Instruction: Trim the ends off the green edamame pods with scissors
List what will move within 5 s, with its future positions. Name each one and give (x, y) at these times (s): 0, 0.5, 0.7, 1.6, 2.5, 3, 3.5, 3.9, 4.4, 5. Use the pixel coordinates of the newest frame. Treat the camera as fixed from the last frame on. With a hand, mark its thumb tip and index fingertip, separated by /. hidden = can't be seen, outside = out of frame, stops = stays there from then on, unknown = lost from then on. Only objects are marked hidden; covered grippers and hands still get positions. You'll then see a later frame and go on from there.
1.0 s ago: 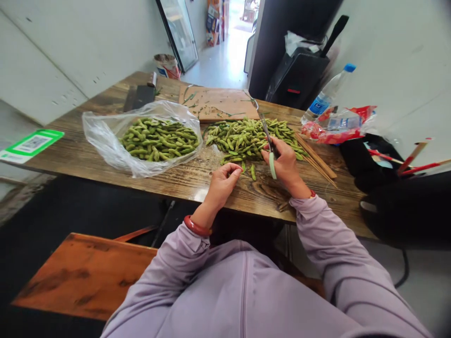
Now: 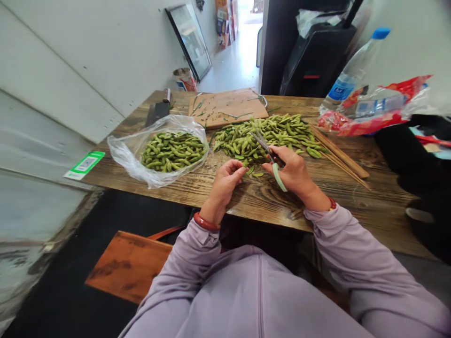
scissors with pale green handles: (272, 157) (260, 171) (260, 171) (262, 174) (260, 174) (265, 167) (258, 171) (259, 169) (258, 173) (268, 161)
left hand: (248, 169)/(244, 168) (248, 165)/(247, 165) (251, 166)/(249, 164) (250, 168)/(250, 167) (250, 170)/(251, 168) (243, 166)/(238, 164) (241, 165)/(236, 163) (244, 165)/(239, 165) (240, 163)/(234, 164) (242, 163)/(241, 164)
right hand: (264, 165)/(264, 149) (257, 182)/(252, 164) (256, 183)/(251, 164) (256, 188)/(252, 170) (259, 182)/(255, 170) (259, 177)/(258, 162) (255, 185)/(254, 166) (254, 182)/(254, 168) (255, 182)/(255, 171) (262, 167)/(264, 156)

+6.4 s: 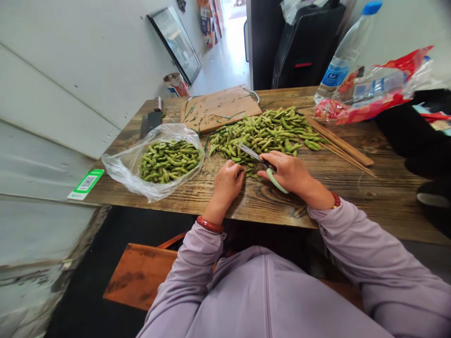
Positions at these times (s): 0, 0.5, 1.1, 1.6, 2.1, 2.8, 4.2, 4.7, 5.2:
scissors with pale green handles: (264, 162) (262, 166) (259, 171) (261, 168) (258, 172) (257, 173) (258, 169) (258, 172) (270, 156)
small handful of green edamame pods: (227, 163) (237, 163) (233, 169) (231, 169) (233, 171) (237, 174) (235, 172) (228, 172) (217, 158)
left hand: (242, 172)/(244, 173) (240, 166)/(237, 163) (241, 168)/(237, 168) (239, 168)/(230, 167) (246, 169)/(245, 169) (250, 172)/(250, 174) (242, 170)/(236, 169) (234, 162)/(230, 167) (222, 147)/(218, 150)
right hand: (260, 172)/(259, 160) (259, 175)/(258, 163) (259, 179)/(254, 168) (259, 178)/(256, 165) (257, 183)/(253, 169) (256, 184)/(252, 172) (254, 183)/(253, 167) (256, 183)/(255, 171) (261, 163)/(263, 151)

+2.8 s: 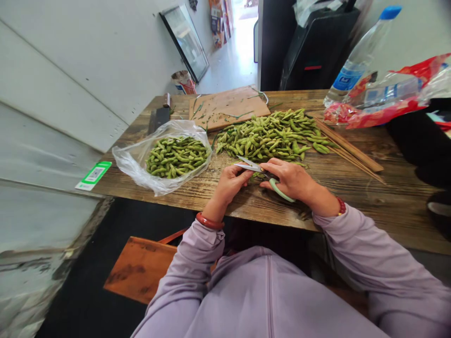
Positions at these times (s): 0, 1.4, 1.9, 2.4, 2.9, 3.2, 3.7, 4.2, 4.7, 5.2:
scissors with pale green handles: (264, 173) (265, 169) (265, 172) (278, 156) (280, 153) (280, 154) (275, 157) (273, 161) (273, 162) (278, 156)
small handful of green edamame pods: (244, 173) (243, 170) (235, 170) (225, 156) hidden hidden hidden hidden hidden hidden
small handful of green edamame pods: hidden hidden hidden hidden hidden (252, 155) (251, 145) (255, 153) (256, 153) (256, 148)
left hand: (257, 172)/(257, 173) (250, 168)/(244, 168) (242, 161)/(237, 165) (231, 144)/(227, 147) (259, 153)/(257, 152) (253, 157)/(256, 157) (256, 149)/(256, 149) (264, 157)/(266, 157) (265, 158)/(268, 158) (258, 144)/(257, 147)
right hand: (262, 184)/(258, 171) (260, 183)/(260, 167) (262, 182)/(261, 170) (269, 163)/(271, 151) (270, 160)/(272, 148) (270, 161)/(272, 149) (268, 167)/(269, 153) (266, 174)/(265, 156) (268, 173)/(265, 157) (270, 165)/(271, 151)

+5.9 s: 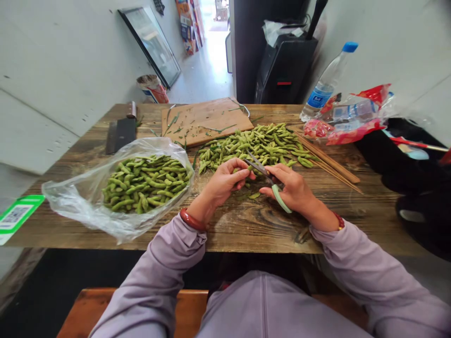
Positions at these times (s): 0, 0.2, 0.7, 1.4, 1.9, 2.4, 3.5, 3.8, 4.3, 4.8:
small handful of green edamame pods: (249, 170) (251, 170) (251, 173) (248, 175) (239, 167) (228, 163) (231, 167) (233, 169) (241, 167) (241, 170)
left hand: (254, 172)/(246, 171) (256, 173)/(247, 173) (255, 174)/(247, 174) (256, 174)/(248, 174) (242, 157)/(234, 165) (233, 160)/(231, 160) (238, 158)/(231, 159) (241, 160)/(234, 162) (248, 169)/(243, 164) (252, 172)/(248, 171)

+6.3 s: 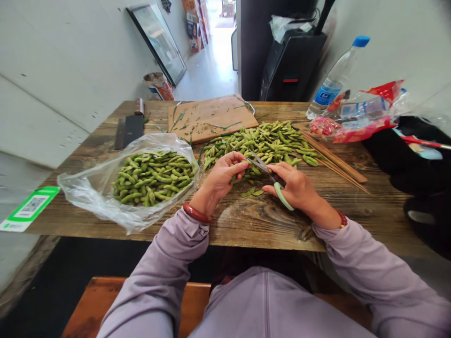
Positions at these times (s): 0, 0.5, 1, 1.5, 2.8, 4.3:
scissors with pale green handles: (270, 175) (270, 176) (270, 178) (280, 163) (286, 167) (273, 178)
small handful of green edamame pods: (247, 161) (249, 168) (247, 168) (215, 165) hidden hidden
left hand: (254, 165)/(245, 163) (258, 169)/(249, 168) (254, 166)/(246, 165) (221, 157)/(216, 153) (242, 157)/(243, 156) (268, 171)/(268, 171)
right hand: (264, 187)/(263, 170) (264, 187)/(263, 173) (264, 186)/(263, 174) (270, 172)/(273, 158) (272, 173)/(274, 157) (263, 193)/(263, 169)

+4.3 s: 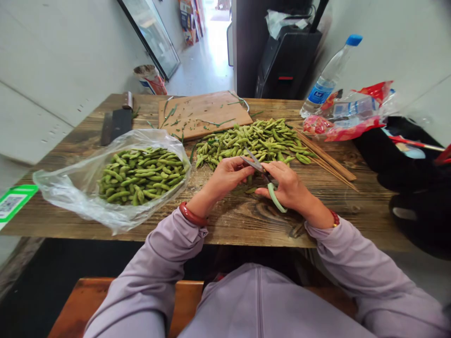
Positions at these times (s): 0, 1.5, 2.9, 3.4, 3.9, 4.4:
green edamame pod: hidden hidden hidden (234, 158) (232, 155) (256, 171)
left hand: (260, 169)/(261, 169) (255, 164)/(248, 166) (239, 157)/(237, 158) (235, 162)/(239, 157) (238, 154)/(240, 155) (257, 175)/(254, 171)
right hand: (255, 192)/(255, 168) (256, 187)/(260, 163) (257, 182)/(259, 163) (258, 180)/(259, 162) (258, 181)/(259, 163) (256, 188)/(258, 169)

